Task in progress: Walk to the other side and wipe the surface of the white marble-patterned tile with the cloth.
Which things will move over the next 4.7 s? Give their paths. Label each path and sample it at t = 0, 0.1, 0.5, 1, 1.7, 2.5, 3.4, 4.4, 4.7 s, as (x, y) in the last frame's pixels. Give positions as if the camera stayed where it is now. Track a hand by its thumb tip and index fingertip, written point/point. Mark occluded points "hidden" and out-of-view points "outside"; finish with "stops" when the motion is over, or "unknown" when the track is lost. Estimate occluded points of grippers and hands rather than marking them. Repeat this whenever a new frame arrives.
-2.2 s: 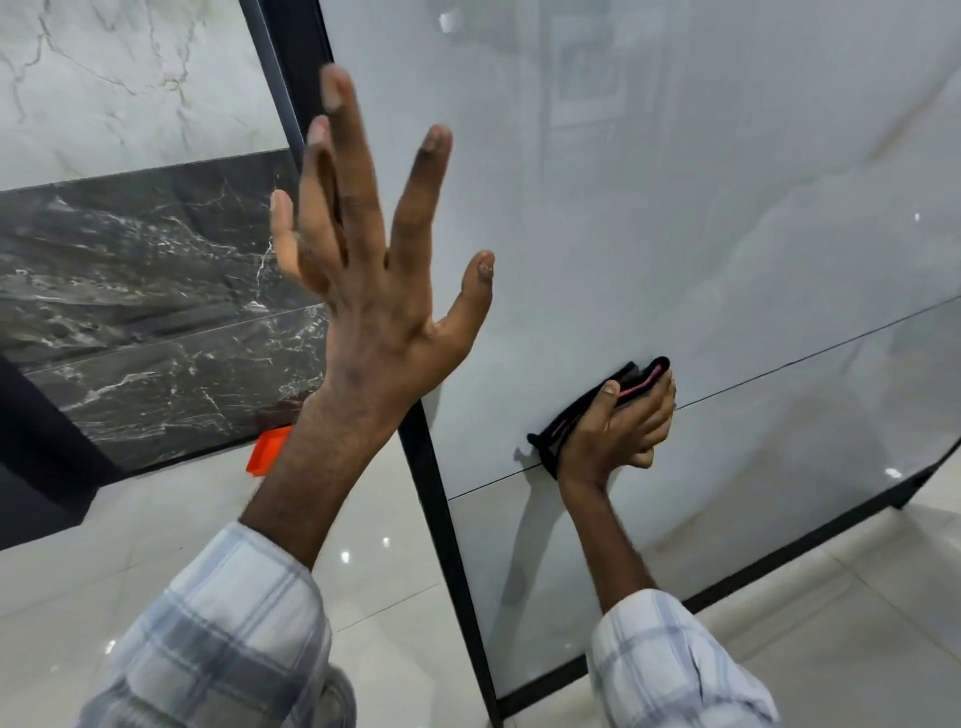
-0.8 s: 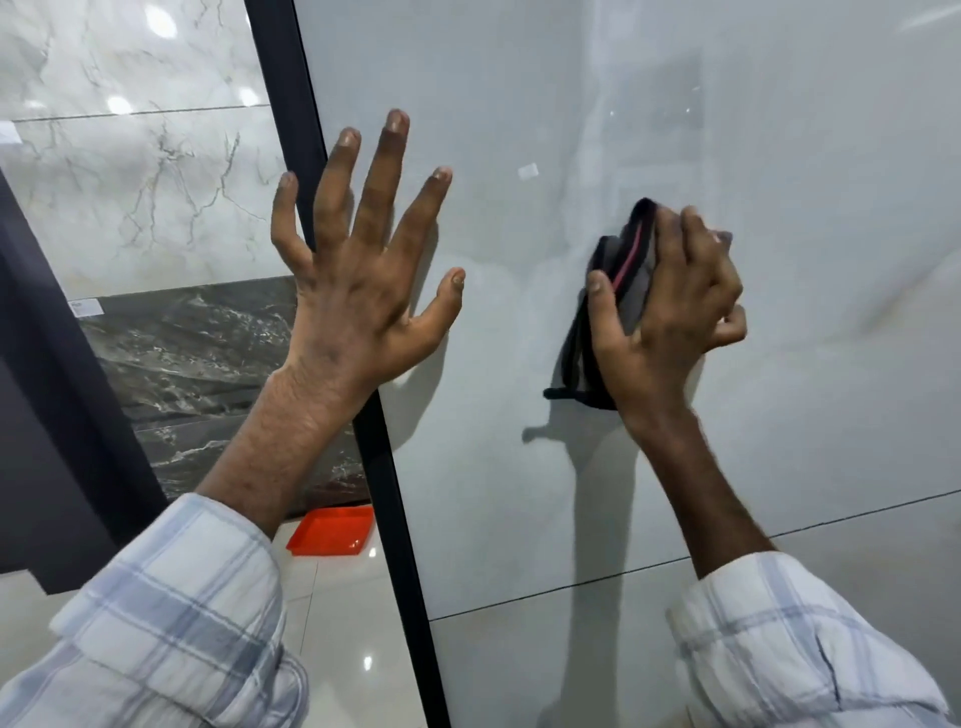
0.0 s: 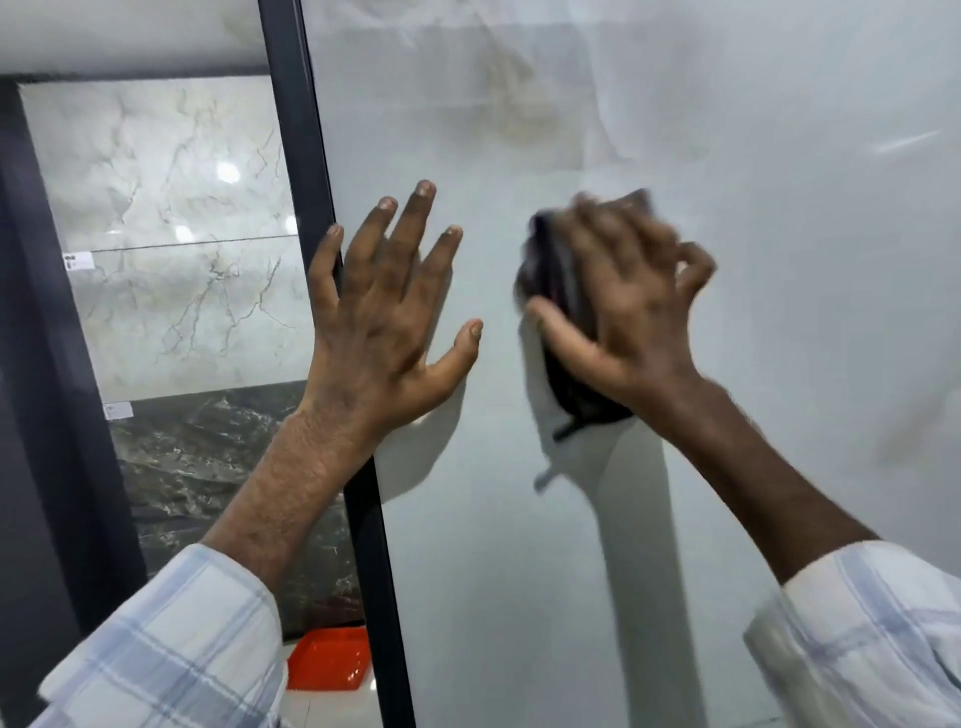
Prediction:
dark grey and pink folded cloth: (589, 308) (583, 299) (601, 157) outside outside outside outside (736, 141) (697, 232)
left hand: (461, 308)/(435, 217) (452, 277)/(423, 180) (456, 212)/(424, 114) (474, 142)/(437, 50) (534, 124)/(501, 29) (529, 140)/(502, 36) (544, 174)/(526, 78) (548, 286)/(539, 201) (542, 353)/(544, 270)
right hand: (535, 311)/(550, 233) (538, 307)/(534, 227) (542, 148)/(552, 59) outside outside outside outside (692, 147)/(716, 60) (662, 258)/(651, 179)

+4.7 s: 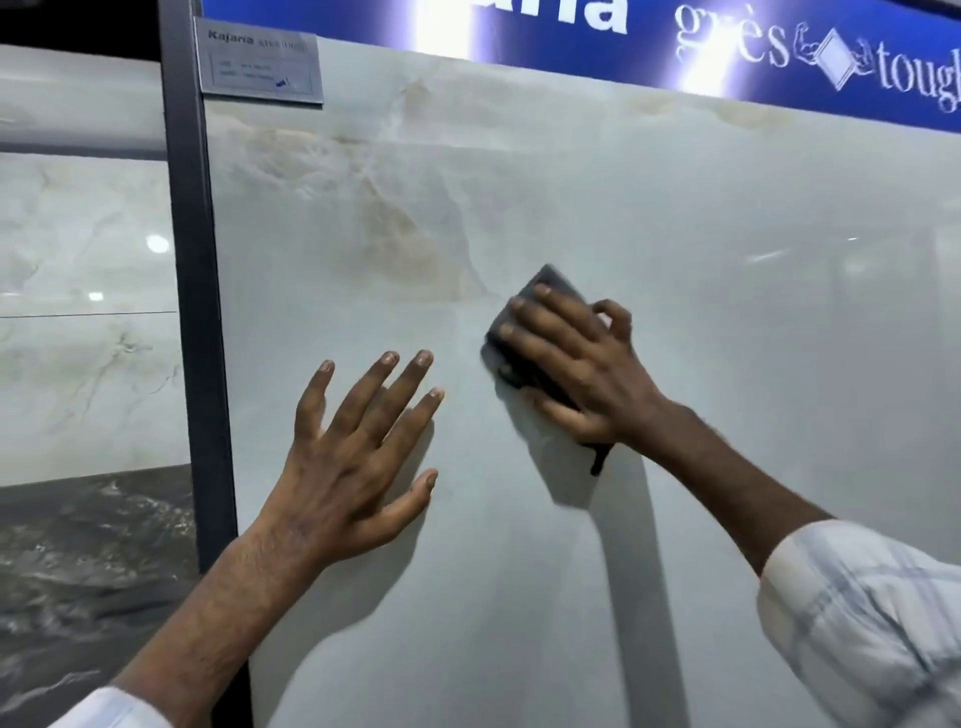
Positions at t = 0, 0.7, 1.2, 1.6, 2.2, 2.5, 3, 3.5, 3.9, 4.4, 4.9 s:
dark grey and pink folded cloth: (553, 354) (552, 491) (596, 530) (601, 635) outside outside outside outside (688, 698) (696, 600) (635, 596)
left hand: (420, 459)/(423, 383) (443, 576)/(438, 491) (445, 591)/(434, 512) (467, 688)/(462, 605) (470, 696)/(465, 616) (473, 700)/(468, 621) (472, 704)/(470, 631) (539, 682)/(526, 607) (550, 634)/(532, 573) (561, 612)/(536, 544) (537, 501)/(516, 433)
right hand: (527, 374)/(513, 311) (527, 501)/(517, 439) (553, 525)/(571, 469) (549, 628)/(568, 567) (572, 720)/(598, 669) outside outside/(670, 710) (617, 726)/(630, 660) (638, 696)/(659, 638) (661, 582)/(690, 535) (608, 590)/(597, 530)

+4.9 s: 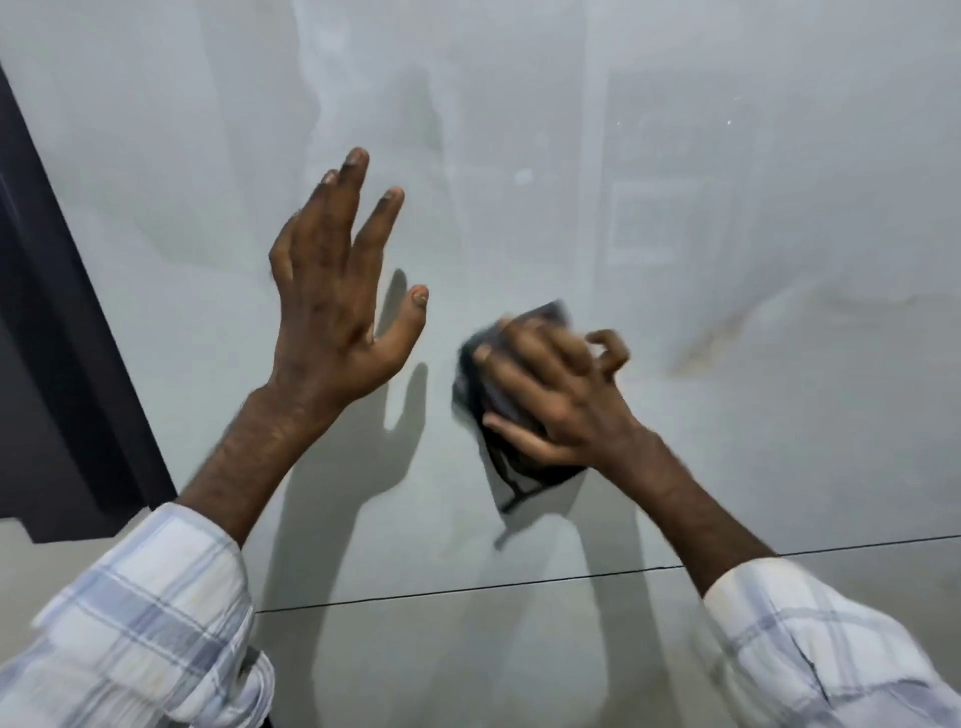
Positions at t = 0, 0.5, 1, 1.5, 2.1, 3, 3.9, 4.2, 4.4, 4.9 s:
dark grey and pink folded cloth: (533, 398) outside outside outside outside outside outside outside outside outside
left hand: (412, 280)/(384, 191) (397, 181)/(371, 76) (389, 177)/(382, 104) (386, 115)/(373, 21) outside (381, 6)/outside outside outside (529, 7)/outside (523, 27)/outside
right hand: (508, 389)/(506, 328) outside outside outside outside outside outside outside outside outside

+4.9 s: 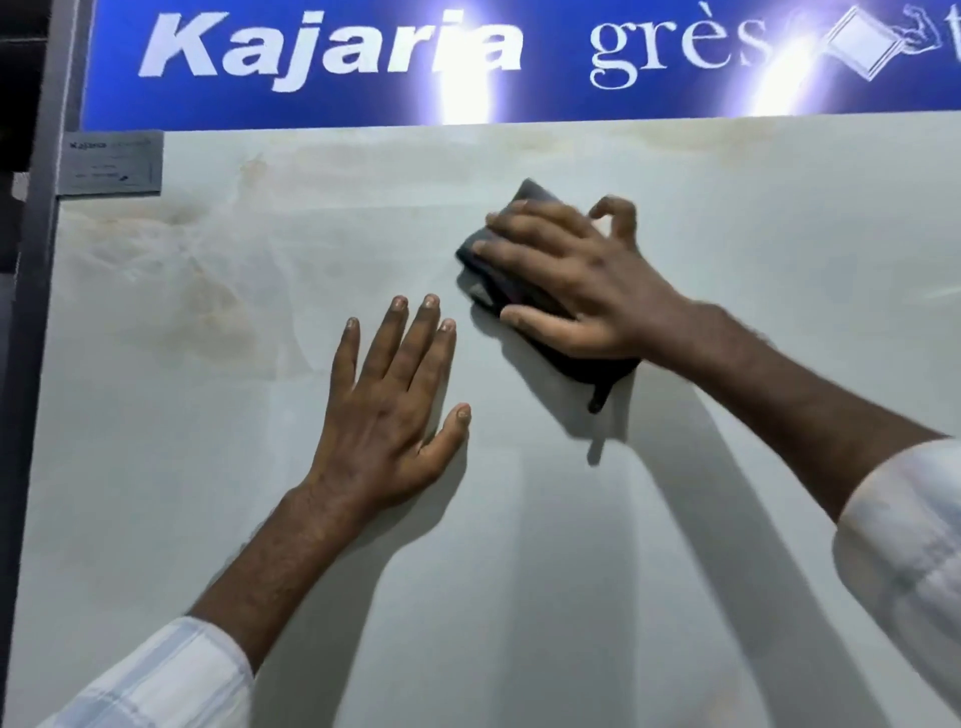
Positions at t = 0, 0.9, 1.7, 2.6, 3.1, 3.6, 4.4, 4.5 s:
dark grey and pink folded cloth: (550, 285) (575, 419) (603, 595) outside outside outside outside outside
left hand: (454, 398)/(434, 317) (452, 496)/(439, 409) (448, 634)/(446, 539) outside/(451, 694) outside/(447, 694) outside/(443, 695) outside/(451, 707) outside
right hand: (514, 300)/(491, 233) (529, 453)/(526, 377) (546, 629)/(547, 549) outside outside outside outside outside

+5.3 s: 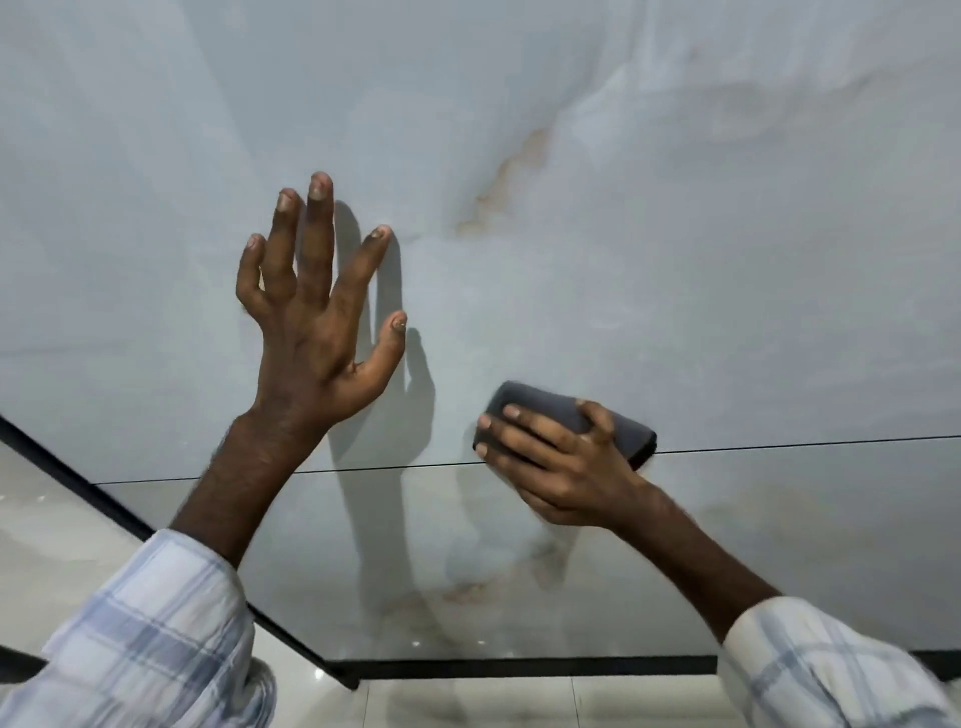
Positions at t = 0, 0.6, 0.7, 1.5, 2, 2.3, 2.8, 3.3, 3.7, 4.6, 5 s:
dark grey and pink folded cloth: (562, 435) (702, 262) (717, 244) (560, 343) (565, 255) (578, 130) (543, 16) outside hidden hidden hidden
left hand: (389, 303)/(367, 222) (397, 319)/(372, 240) (396, 319)/(373, 241) (404, 250)/(366, 151) (393, 234)/(353, 124) (326, 69)/outside outside outside unknown
right hand: (525, 448)/(497, 423) (676, 232)/(734, 159) (685, 213)/(753, 127) (527, 354)/(484, 313) (526, 245)/(498, 176) (506, 141)/(509, 27) (493, 17)/outside outside unknown

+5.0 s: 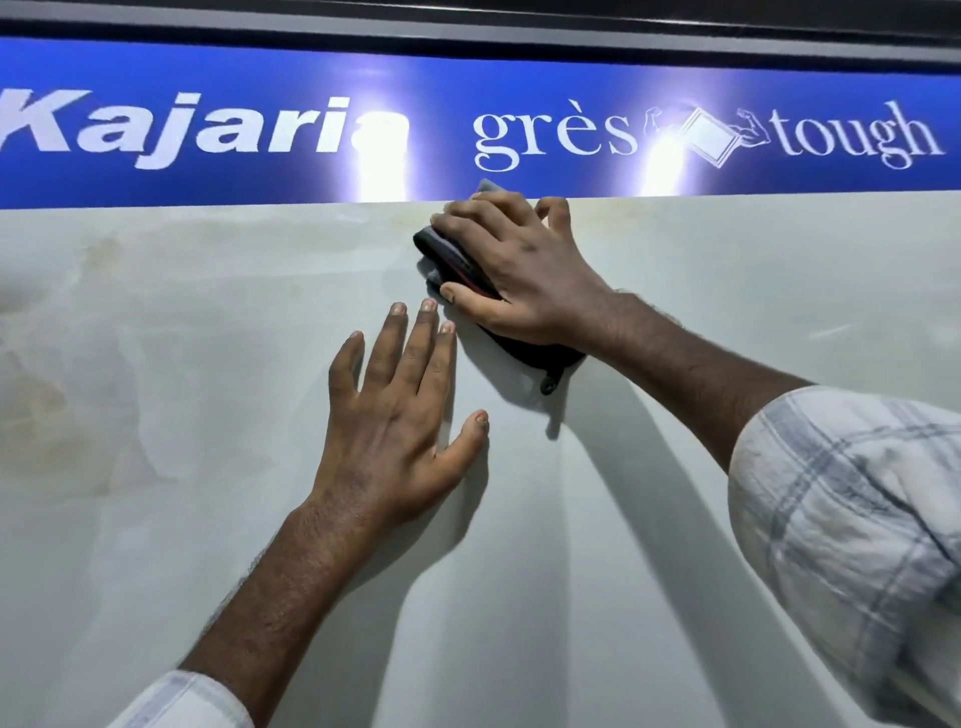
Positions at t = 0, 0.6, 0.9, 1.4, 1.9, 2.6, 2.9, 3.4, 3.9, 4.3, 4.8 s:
dark grey and pink folded cloth: (502, 282) (609, 249) (666, 243) (660, 284) (679, 326) (681, 421) (726, 401) (756, 512) (749, 671) (784, 714) outside
left hand: (469, 406)/(432, 321) (553, 382)/(523, 305) (598, 398)/(564, 320) (594, 396)/(559, 319) (600, 396)/(559, 319) (584, 521)/(548, 430) (586, 527)/(552, 439) (607, 684)/(580, 576) outside/(572, 670) outside/(563, 714) outside
right hand: (453, 281)/(451, 216) (554, 232)/(557, 188) (633, 209)/(640, 184) (621, 298)/(607, 246) (640, 349)/(617, 284) (635, 438)/(626, 364) (674, 397)/(682, 330) (690, 540)/(689, 461) (689, 692)/(675, 596) (720, 721)/(724, 635) outside/(762, 695)

